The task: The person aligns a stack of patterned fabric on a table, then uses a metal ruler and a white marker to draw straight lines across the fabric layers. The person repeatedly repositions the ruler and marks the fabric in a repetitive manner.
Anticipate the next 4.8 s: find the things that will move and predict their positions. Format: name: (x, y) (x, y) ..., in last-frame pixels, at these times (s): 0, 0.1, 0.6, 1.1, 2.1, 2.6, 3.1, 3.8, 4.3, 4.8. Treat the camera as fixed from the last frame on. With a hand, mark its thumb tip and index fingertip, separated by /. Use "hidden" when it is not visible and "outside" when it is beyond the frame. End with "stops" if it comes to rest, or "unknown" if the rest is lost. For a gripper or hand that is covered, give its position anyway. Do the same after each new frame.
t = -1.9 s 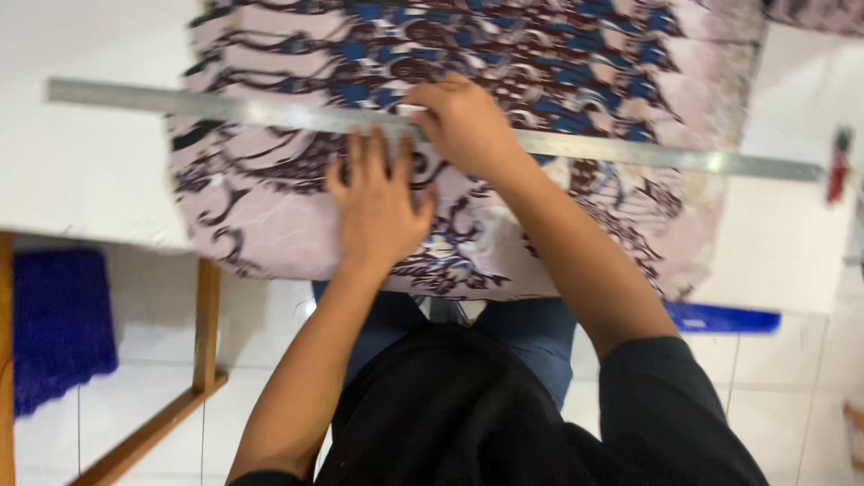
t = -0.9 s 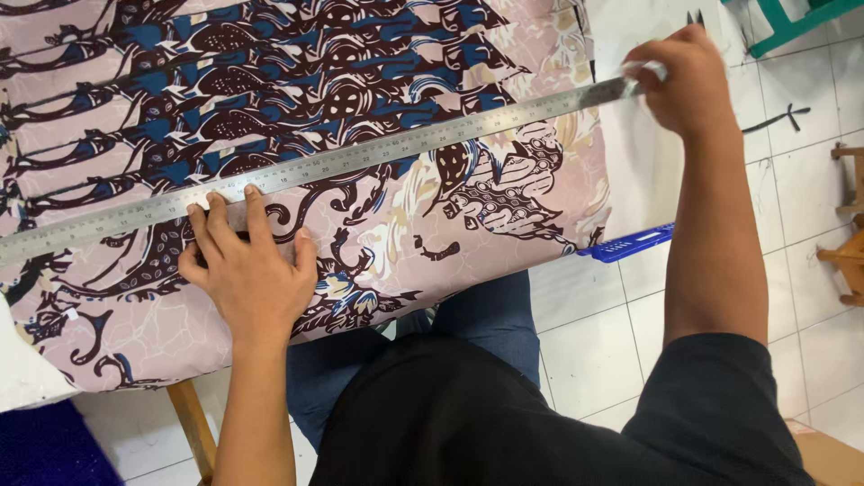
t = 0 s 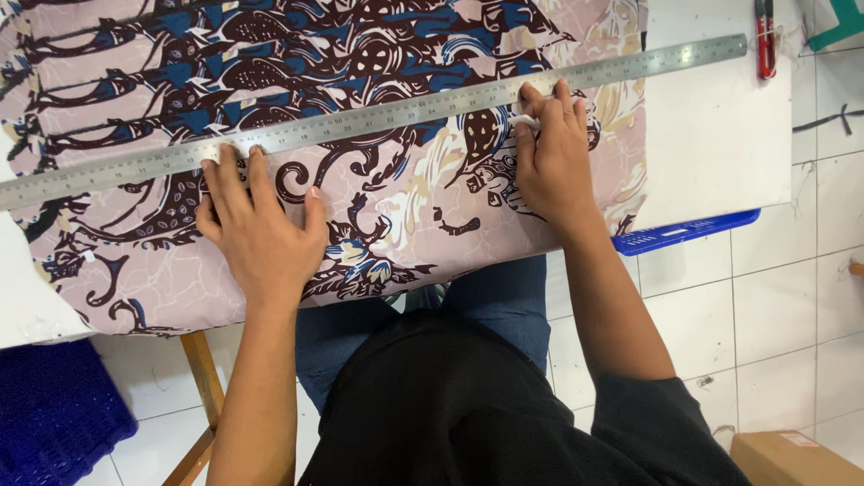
long metal ruler: (354, 123) (356, 120) (359, 114) (318, 126) (353, 126) (352, 122) (312, 128) (319, 125) (344, 120) (346, 121)
left hand: (314, 194)/(255, 149) (313, 193)/(254, 147) (311, 192)/(248, 143) (302, 196)/(237, 150) (311, 196)/(251, 149) (312, 197)/(249, 148) (298, 204)/(230, 156) (298, 201)/(231, 153) (309, 197)/(244, 147) (311, 197)/(248, 148)
right hand: (521, 125)/(527, 107) (522, 122)/(528, 107) (521, 123)/(529, 108) (532, 127)/(550, 91) (523, 128)/(525, 111) (521, 126)/(522, 108) (519, 135)/(514, 113) (527, 136)/(520, 113) stops

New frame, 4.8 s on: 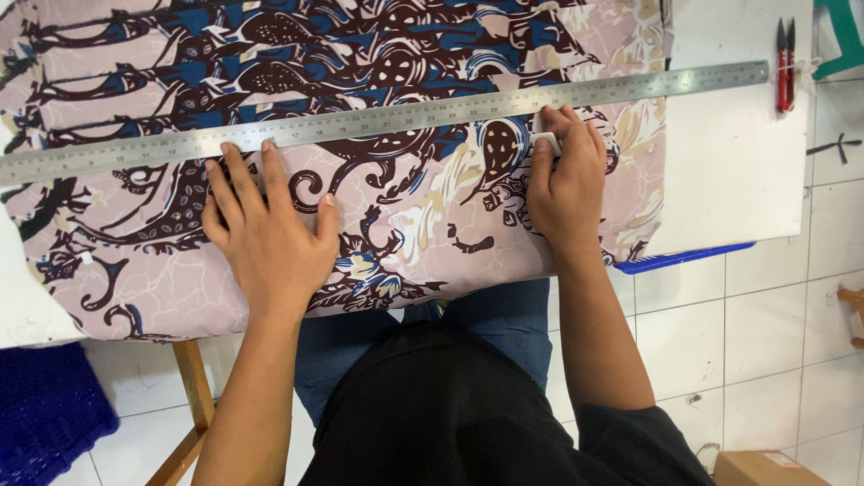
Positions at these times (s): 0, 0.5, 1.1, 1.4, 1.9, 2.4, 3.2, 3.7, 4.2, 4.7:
long metal ruler: (365, 121) (363, 123) (360, 116) (349, 114) (336, 112) stops
white tailor's chalk: (544, 142) (542, 141) (542, 137) (466, 119) (402, 99) (318, 110) outside (242, 115) (299, 116) (586, 88)
left hand: (327, 199)/(264, 145) (326, 201)/(263, 146) (318, 199)/(255, 143) (311, 201)/(255, 146) (310, 202)/(255, 147) (300, 206)/(238, 150) (285, 216)/(228, 163) (304, 212)/(243, 156) (318, 210)/(258, 152) (329, 212)/(276, 157)
right hand: (544, 139)/(548, 122) (541, 141)/(547, 126) (542, 135)/(548, 110) (469, 123)/(468, 116) (407, 97)/(397, 89) (322, 110)/(313, 97) (10, 130)/outside (254, 126)/(244, 102) (315, 124)/(304, 112) (601, 95)/(598, 87)

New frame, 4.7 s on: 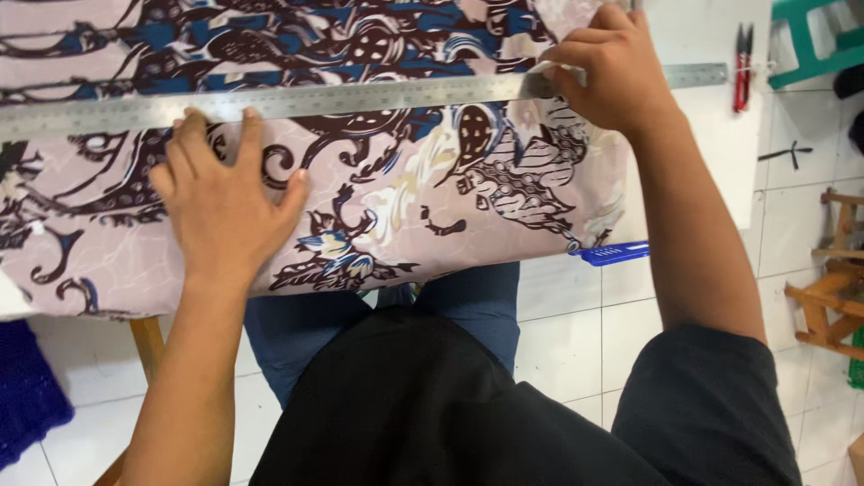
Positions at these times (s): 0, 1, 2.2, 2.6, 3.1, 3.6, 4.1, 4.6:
long metal ruler: (331, 99) (351, 112) (329, 62) (338, 65) (323, 59) (309, 63) stops
white tailor's chalk: (543, 69) (537, 116) (514, 68) (515, 68) stops
left hand: (300, 176)/(248, 119) (297, 174)/(259, 129) (275, 126)/(228, 70) (275, 125)/(227, 68) (267, 123)/(212, 60) (265, 130)/(193, 72) (265, 134)/(194, 78) (258, 133)/(190, 78)
right hand: (556, 75)/(553, 68) (533, 125)/(541, 85) (513, 74)/(520, 52) (513, 73)/(519, 50) (514, 71)/(517, 41) (522, 79)/(527, 53) (510, 77)/(516, 51) (520, 80)/(523, 57)

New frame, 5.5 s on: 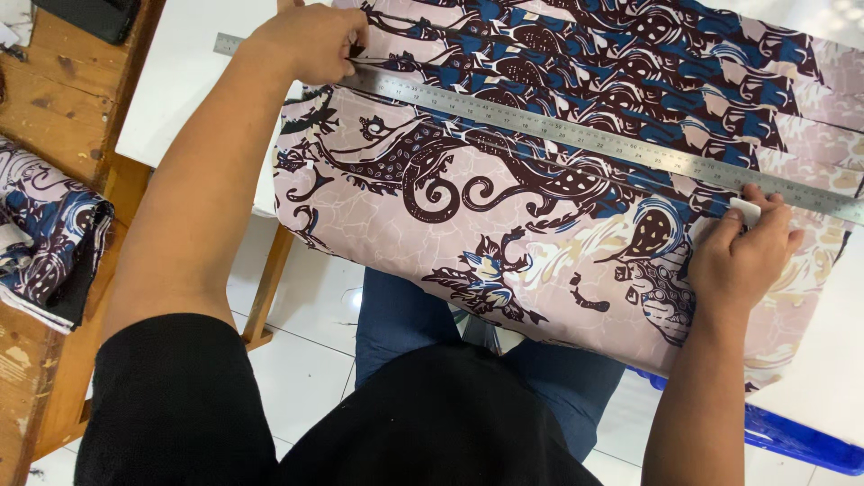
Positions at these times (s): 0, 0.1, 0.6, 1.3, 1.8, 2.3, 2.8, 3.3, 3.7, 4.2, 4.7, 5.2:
long metal ruler: (547, 128) (547, 128) (550, 125) (546, 124) (545, 128) (544, 127) (545, 131) (542, 127) (543, 127) (570, 126) (581, 131) (584, 132)
left hand: (345, 69)/(352, 50) (336, 53)/(346, 41) (339, 63)/(355, 46) (360, 66)/(350, 52) (352, 65)/(337, 46) (336, 40)/(332, 37) (433, 147)/(419, 105) (443, 147)/(421, 101) (447, 148)/(423, 100) (458, 149)/(437, 101) stops

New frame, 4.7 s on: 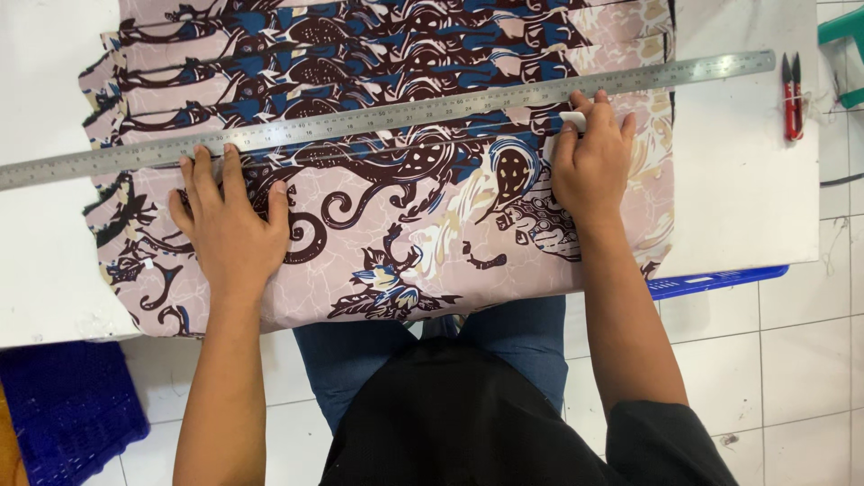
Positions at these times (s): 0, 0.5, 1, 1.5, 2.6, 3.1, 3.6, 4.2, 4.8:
long metal ruler: (371, 119) (375, 118) (376, 117) (372, 121) (307, 135) stops
white tailor's chalk: (574, 120) (571, 115) (571, 114) (569, 116) (337, 97) (330, 105) (132, 123) (164, 83) (285, 113)
left hand: (281, 187)/(228, 149) (278, 187)/(225, 148) (270, 187)/(215, 148) (259, 186)/(203, 147) (298, 190)/(250, 146) (296, 191)/(245, 146) (286, 199)/(236, 153) (295, 196)/(240, 146) (320, 203)/(252, 142)
right hand: (571, 125)/(575, 104) (567, 122)/(573, 99) (566, 121)/(574, 101) (563, 121)/(571, 104) (336, 100)/(333, 91) (332, 108)/(326, 97) (137, 130)/(132, 119) (167, 100)/(165, 84) (294, 119)/(294, 109)

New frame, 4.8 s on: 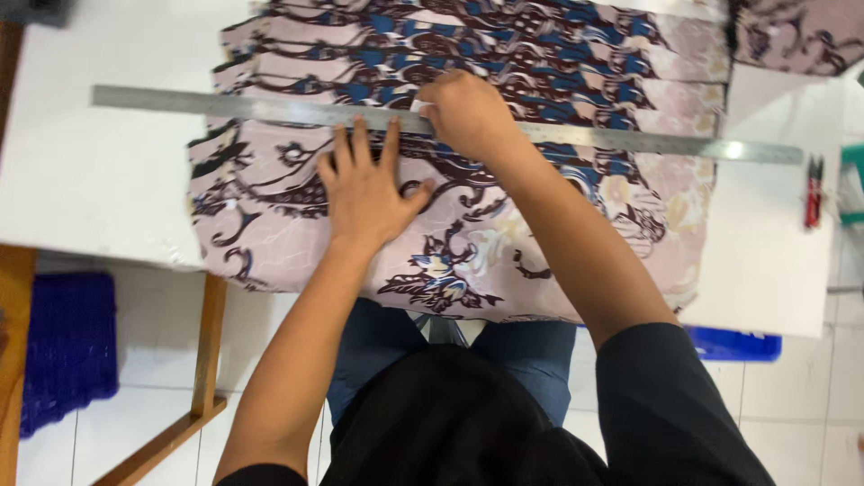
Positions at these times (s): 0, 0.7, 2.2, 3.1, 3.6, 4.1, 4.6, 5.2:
long metal ruler: (439, 124) (439, 124) (484, 123) (496, 120) (474, 121) (459, 120) (449, 122) (458, 121)
white tailor's chalk: (421, 107) (609, 137) (610, 161) (610, 166) (608, 169) stops
right hand: (428, 113)/(429, 105) (617, 137)/(616, 131) (610, 163)/(618, 143) (608, 167)/(615, 147) (606, 173)/(614, 156) (611, 179)/(616, 162) stops

